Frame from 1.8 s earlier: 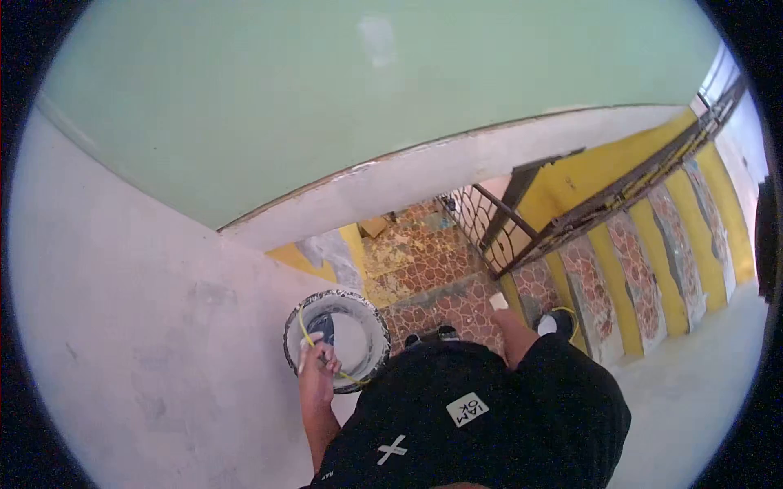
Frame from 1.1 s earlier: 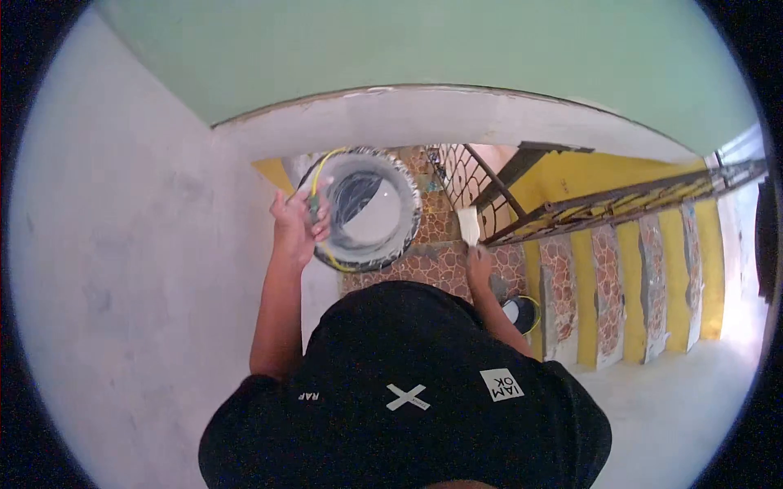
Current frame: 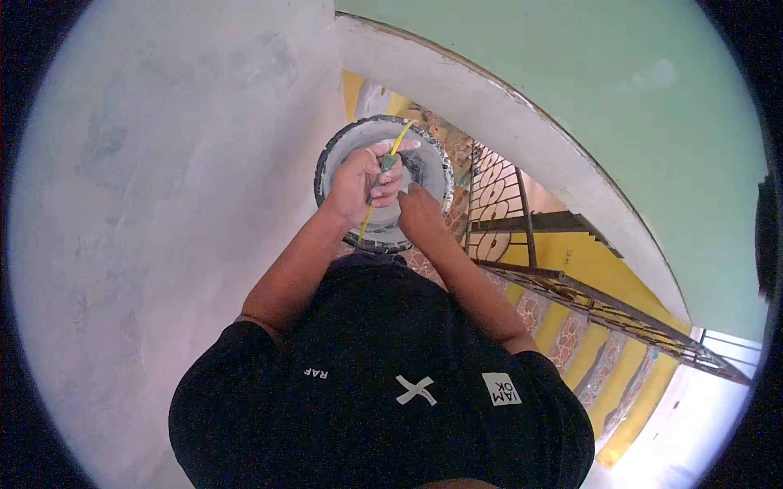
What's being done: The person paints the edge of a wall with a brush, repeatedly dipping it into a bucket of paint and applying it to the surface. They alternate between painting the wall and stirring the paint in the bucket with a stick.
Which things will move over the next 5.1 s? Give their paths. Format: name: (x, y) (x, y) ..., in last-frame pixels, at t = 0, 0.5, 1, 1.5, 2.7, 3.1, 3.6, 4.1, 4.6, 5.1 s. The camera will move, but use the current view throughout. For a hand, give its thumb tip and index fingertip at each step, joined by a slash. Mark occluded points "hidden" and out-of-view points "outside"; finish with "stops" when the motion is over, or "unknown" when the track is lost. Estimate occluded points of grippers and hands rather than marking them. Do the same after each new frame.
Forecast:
paint bucket with yellow handle: (384, 183) (361, 162) (358, 165) (355, 167) (355, 202) (346, 205) (336, 210) (301, 235) (295, 218) (321, 205)
white paintbrush: (414, 174) (404, 188) (396, 199) (400, 200) (436, 206) (407, 202) (393, 206) (383, 179) (422, 109) (462, 95)
left hand: (381, 161)/(416, 147) (372, 165)/(405, 151) (363, 146)/(383, 147) (351, 144)/(356, 153) (353, 193)/(352, 199) (346, 199)/(349, 201) (330, 210)/(334, 198) (299, 222)/(306, 208) (288, 214)/(298, 205) (301, 194)/(315, 194)
right hand: (405, 210)/(404, 204) (387, 196)/(389, 189) (425, 207)/(421, 210) (418, 213)/(420, 214) (454, 220)/(457, 216) (425, 216)/(429, 212) (408, 221)/(413, 220) (405, 194)/(401, 195) (420, 134)/(415, 131) (451, 109)/(450, 109)

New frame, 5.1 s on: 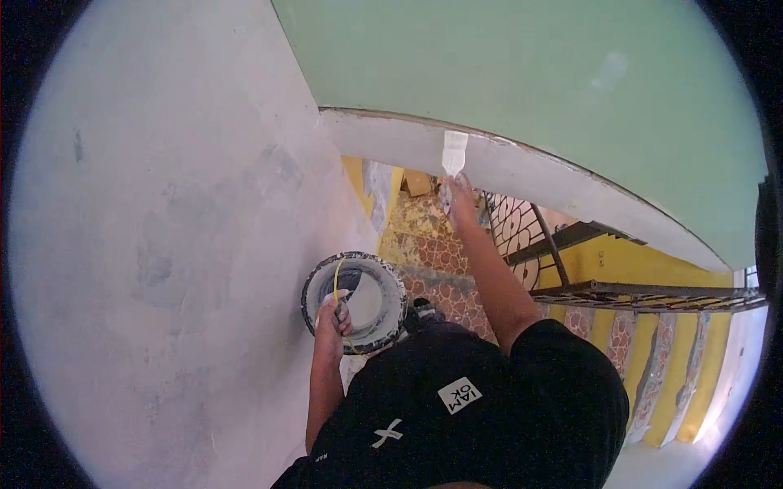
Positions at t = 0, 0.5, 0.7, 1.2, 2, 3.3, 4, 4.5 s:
paint bucket with yellow handle: (354, 303) (369, 298) (372, 296) (378, 292) (387, 296) (381, 294) (374, 298) (349, 325)
white paintbrush: (454, 159) (453, 170) (455, 157) (452, 165) (441, 196) (442, 197) (451, 192) (414, 258)
left hand: (332, 298)/(345, 294) (344, 295)/(355, 291) (347, 295)/(357, 292) (349, 291)/(360, 289) (355, 297)/(365, 295) (358, 296)/(364, 291) (362, 308)/(362, 299) (365, 307)/(366, 311)
right hand: (448, 177)/(448, 177) (449, 185)/(448, 184) (450, 175)/(449, 174) (447, 178)/(444, 180) (446, 212)/(447, 210) (442, 211)/(439, 213) (444, 203)/(448, 203) (427, 264)/(425, 272)

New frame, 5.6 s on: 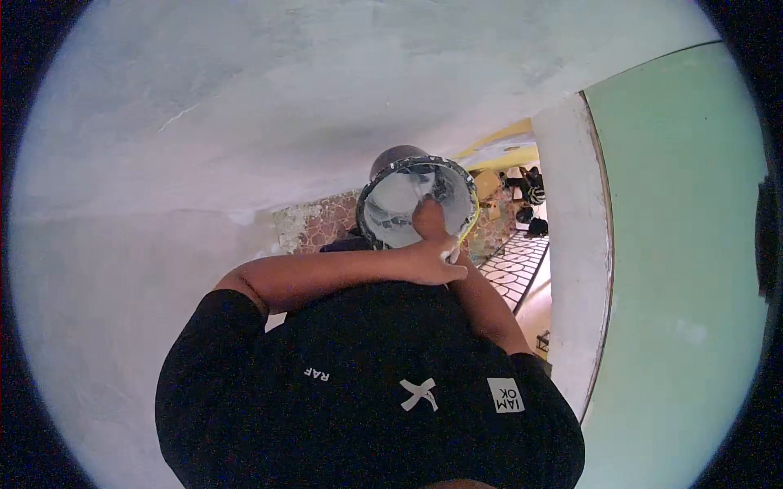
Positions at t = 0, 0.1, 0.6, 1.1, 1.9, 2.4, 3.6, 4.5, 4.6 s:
paint bucket with yellow handle: (417, 204) (416, 200) (432, 200) (476, 225) (467, 224) (471, 227) stops
white paintbrush: (425, 188) (409, 186) (425, 218) (521, 259) (551, 262) (537, 258) (548, 263) (543, 255) (546, 255)
left hand: (462, 276)/(450, 262) (459, 276)/(448, 260) (440, 216)/(435, 220) (479, 224)/(468, 229) (465, 211)/(456, 216) (468, 213)/(461, 217) (468, 212)/(461, 218) (467, 218)/(456, 220) (467, 221)/(457, 223)
right hand: (414, 208)/(419, 204) (407, 205)/(413, 200) (433, 239)/(428, 232) (505, 274)/(503, 271) (539, 267)/(536, 266) (525, 259)/(521, 258) (538, 265)/(534, 264) (531, 254)/(534, 251) (534, 254)/(536, 253)

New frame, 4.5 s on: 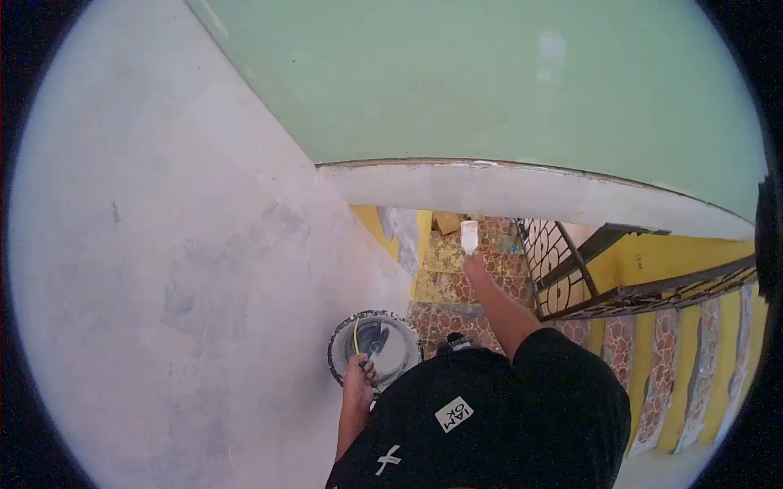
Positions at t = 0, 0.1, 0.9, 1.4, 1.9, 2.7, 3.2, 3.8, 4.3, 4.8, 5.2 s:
white paintbrush: (470, 240) (470, 237) (473, 243) (467, 212) (467, 226) (455, 221) (456, 221) (476, 234) (469, 221) (508, 286) (515, 316)
left hand: (364, 353)/(365, 359) (365, 354)/(366, 360) (373, 358)/(370, 355) (374, 357)/(367, 343) (369, 353)/(362, 341) (367, 349)/(365, 341) (369, 350)/(368, 346) (368, 350)/(368, 345) (368, 352)/(369, 348) (371, 347)/(371, 347) (366, 351)/(370, 356)
right hand: (464, 254)/(464, 247) (464, 251)/(465, 247) (467, 256)/(466, 260) (466, 233)/(467, 230) (461, 239)/(459, 239) (454, 239)/(454, 238) (443, 234)/(447, 234) (470, 247)/(467, 249) (461, 229)/(464, 234) (499, 286)/(500, 284) (493, 330)/(492, 324)

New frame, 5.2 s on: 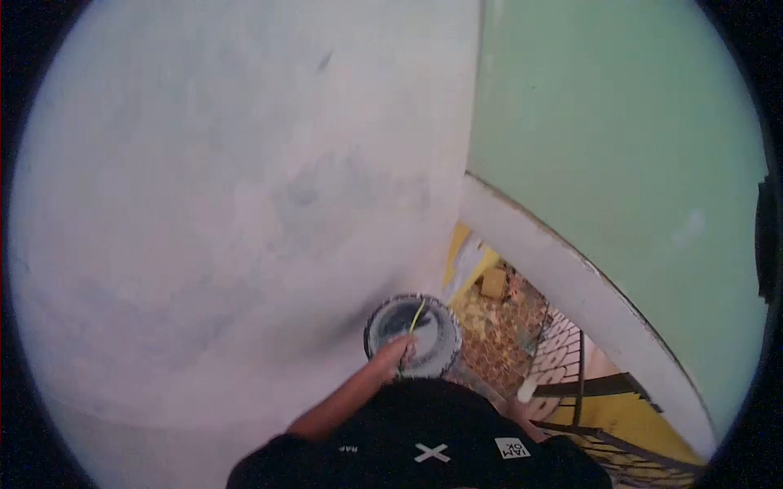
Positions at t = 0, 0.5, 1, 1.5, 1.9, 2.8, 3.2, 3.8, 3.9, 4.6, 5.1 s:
paint bucket with yellow handle: (412, 336) (405, 331) (408, 324) (404, 319) (404, 323) (420, 334) (421, 333) stops
white paintbrush: (526, 391) (437, 335) (424, 319) (389, 332) (405, 338) (542, 277) (541, 267) (542, 268) (543, 263) (548, 263) (541, 279)
left hand: (413, 337)/(413, 344) (418, 337)/(419, 350) (413, 335)/(421, 346) (429, 337)/(430, 345) (418, 341)/(412, 342) (421, 335)/(416, 336) stops
right hand: (502, 391)/(504, 386) (447, 351)/(451, 347) (424, 337)/(427, 330) (396, 351)/(396, 336) (419, 347)/(418, 343) (535, 288)/(531, 291) (535, 279)/(526, 280) (534, 278)/(528, 280) (536, 275)/(530, 277) (538, 278)/(531, 279) (533, 294)/(528, 295)

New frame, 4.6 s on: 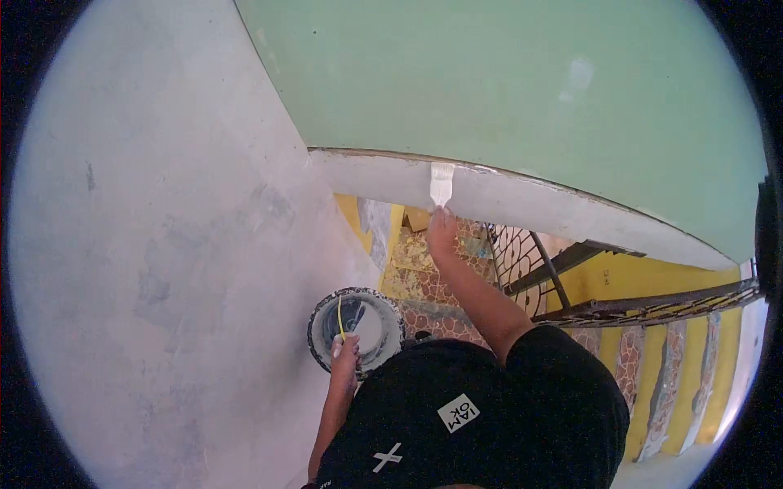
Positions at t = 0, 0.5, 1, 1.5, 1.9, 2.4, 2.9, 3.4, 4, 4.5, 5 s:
paint bucket with yellow handle: (356, 333) (358, 333) (360, 334) (361, 335) (360, 332) (362, 331) (363, 333) (366, 333) (372, 334) (365, 341) (364, 340)
white paintbrush: (442, 188) (446, 206) (452, 230) (430, 210) (438, 189) (431, 213) (429, 225) (451, 216) (466, 190) (457, 231) (477, 186)
right hand: (439, 209)/(433, 213) (445, 226)/(441, 229) (448, 239)/(446, 248) (426, 221)/(421, 226) (437, 207)/(434, 206) (431, 224)/(429, 228) (430, 242)/(429, 245) (449, 227)/(451, 227) (464, 213)/(461, 211) (449, 247)/(454, 250) (474, 207)/(470, 209)

